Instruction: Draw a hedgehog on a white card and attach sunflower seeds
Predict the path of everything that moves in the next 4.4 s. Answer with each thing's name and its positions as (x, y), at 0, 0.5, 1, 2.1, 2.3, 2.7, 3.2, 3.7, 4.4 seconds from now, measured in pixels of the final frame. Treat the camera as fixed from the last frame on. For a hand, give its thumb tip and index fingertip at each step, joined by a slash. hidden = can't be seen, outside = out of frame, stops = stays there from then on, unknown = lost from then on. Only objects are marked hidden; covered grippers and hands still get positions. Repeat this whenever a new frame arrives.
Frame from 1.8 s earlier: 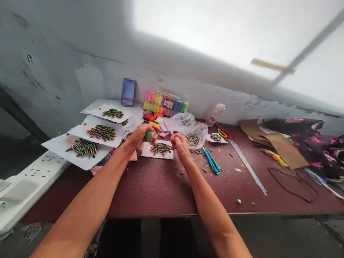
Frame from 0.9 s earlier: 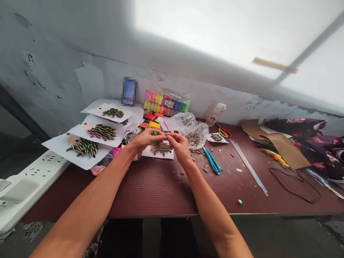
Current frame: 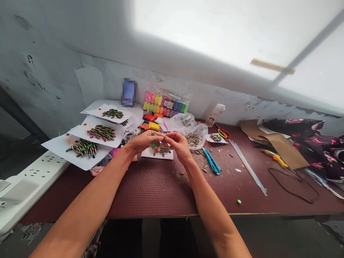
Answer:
green clay in clear plastic wrapper: (155, 144) (152, 138) (152, 139) (154, 145) (153, 141) stops
small green clay piece: (164, 136) (164, 135) (164, 136) (166, 134) (165, 136) (163, 137) (162, 145) stops
left hand: (167, 139)/(166, 143) (165, 135)/(160, 136) (165, 136)/(163, 137) (168, 135)/(168, 144) (167, 138)/(164, 142) (167, 138)/(161, 145) (163, 136)/(161, 139) (164, 138)/(160, 141) (165, 140)/(160, 142)
right hand: (164, 136)/(166, 137) (168, 135)/(165, 135) (167, 136)/(165, 136) (162, 137)/(165, 136) (164, 137)/(166, 138) (162, 139)/(163, 138) (163, 147)/(162, 147) (162, 149)/(160, 149) (161, 147)/(159, 148)

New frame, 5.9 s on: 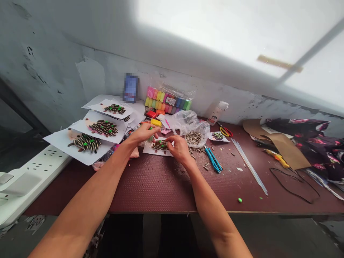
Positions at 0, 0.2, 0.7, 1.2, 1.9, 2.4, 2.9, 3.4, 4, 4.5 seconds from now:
green clay in clear plastic wrapper: (152, 132) (154, 134) (160, 136) (161, 136) stops
left hand: (163, 130)/(161, 133) (161, 129)/(162, 127) (165, 130)/(166, 130) (164, 137)/(164, 133) (163, 140)/(163, 135) (166, 139)/(163, 137) (166, 139)/(162, 135) (166, 137)/(160, 134) (167, 136)/(161, 132) (164, 137)/(163, 132)
right hand: (168, 142)/(164, 142) (164, 137)/(163, 140) (168, 135)/(168, 140) (167, 137)/(172, 137) (168, 136)/(165, 135) (165, 138)/(166, 138) (164, 139)/(164, 139) (163, 138)/(165, 140) stops

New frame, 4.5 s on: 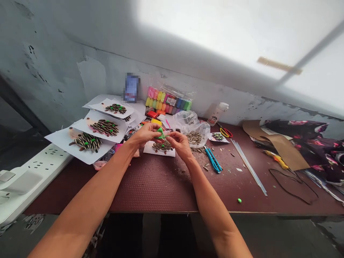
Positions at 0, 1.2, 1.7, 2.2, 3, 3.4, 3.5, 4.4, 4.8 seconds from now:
green clay in clear plastic wrapper: (161, 133) (162, 133) (162, 134) (161, 133) (161, 132) (157, 130) (157, 130) (158, 140) (156, 139)
left hand: (164, 137)/(164, 132) (167, 139)/(165, 133) (163, 141)/(163, 134) (166, 142)/(162, 136) (168, 139)/(165, 134) (160, 132)/(162, 129) (159, 130)/(161, 129) (171, 135)/(166, 138) (170, 132)/(164, 138)

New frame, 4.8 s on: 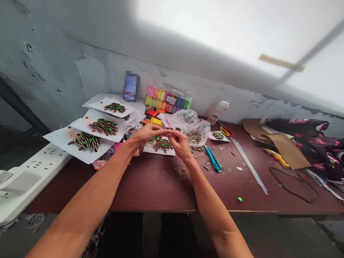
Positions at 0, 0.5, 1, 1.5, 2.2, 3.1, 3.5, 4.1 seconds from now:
right hand: (168, 135)/(163, 132) (165, 135)/(165, 132) (173, 128)/(171, 133) (166, 133)/(168, 136) (162, 137)/(167, 131) (166, 133)/(169, 128) (167, 132)/(169, 132) (165, 134)/(166, 134)

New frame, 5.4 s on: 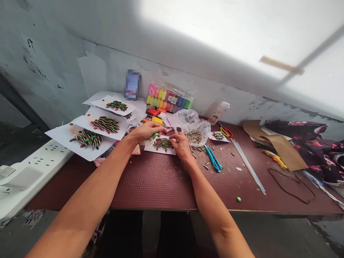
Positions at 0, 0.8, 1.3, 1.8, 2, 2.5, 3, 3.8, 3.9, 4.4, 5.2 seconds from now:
green clay in clear plastic wrapper: (155, 135) (156, 136) (155, 136) (158, 133) (160, 133) stops
left hand: (168, 129)/(167, 133) (169, 133)/(167, 136) (168, 131)/(166, 136) (160, 132)/(165, 127) (162, 130)/(164, 126) (168, 132)/(165, 128) (167, 134)/(166, 129) (162, 136)/(163, 132) (162, 136)/(163, 132) (163, 134)/(163, 130) (162, 137)/(162, 133)
right hand: (170, 140)/(168, 139) (170, 140)/(167, 140) (171, 139)/(167, 138) (166, 134)/(165, 138) (164, 140)/(164, 136) (171, 133)/(171, 134) (168, 133)/(169, 138) (172, 133)/(176, 136) (170, 133)/(177, 135) (171, 133)/(172, 134) (165, 138)/(164, 134)

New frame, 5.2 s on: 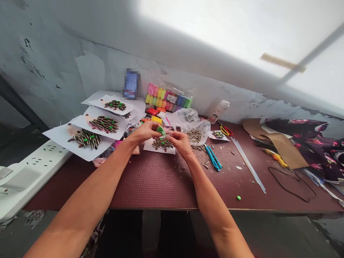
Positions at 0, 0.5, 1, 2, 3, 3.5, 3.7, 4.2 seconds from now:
green clay in clear plastic wrapper: (161, 132) (162, 133) (162, 133) (160, 129) (155, 139) (153, 137) stops
small green clay piece: hidden hidden hidden (169, 133) (170, 130) (169, 128) (174, 127) (170, 128)
left hand: (162, 137)/(162, 132) (163, 138)/(162, 134) (161, 138)/(162, 134) (163, 131)/(161, 129) (173, 130)/(163, 140) (171, 129)/(164, 134) (168, 127)/(164, 130) (170, 129)/(164, 135)
right hand: (164, 137)/(164, 133) (162, 138)/(164, 138) (163, 138)/(163, 135) (167, 132)/(167, 133) (167, 132)/(166, 131) (168, 131)/(166, 125) (175, 128)/(172, 126) (173, 128)/(171, 127)

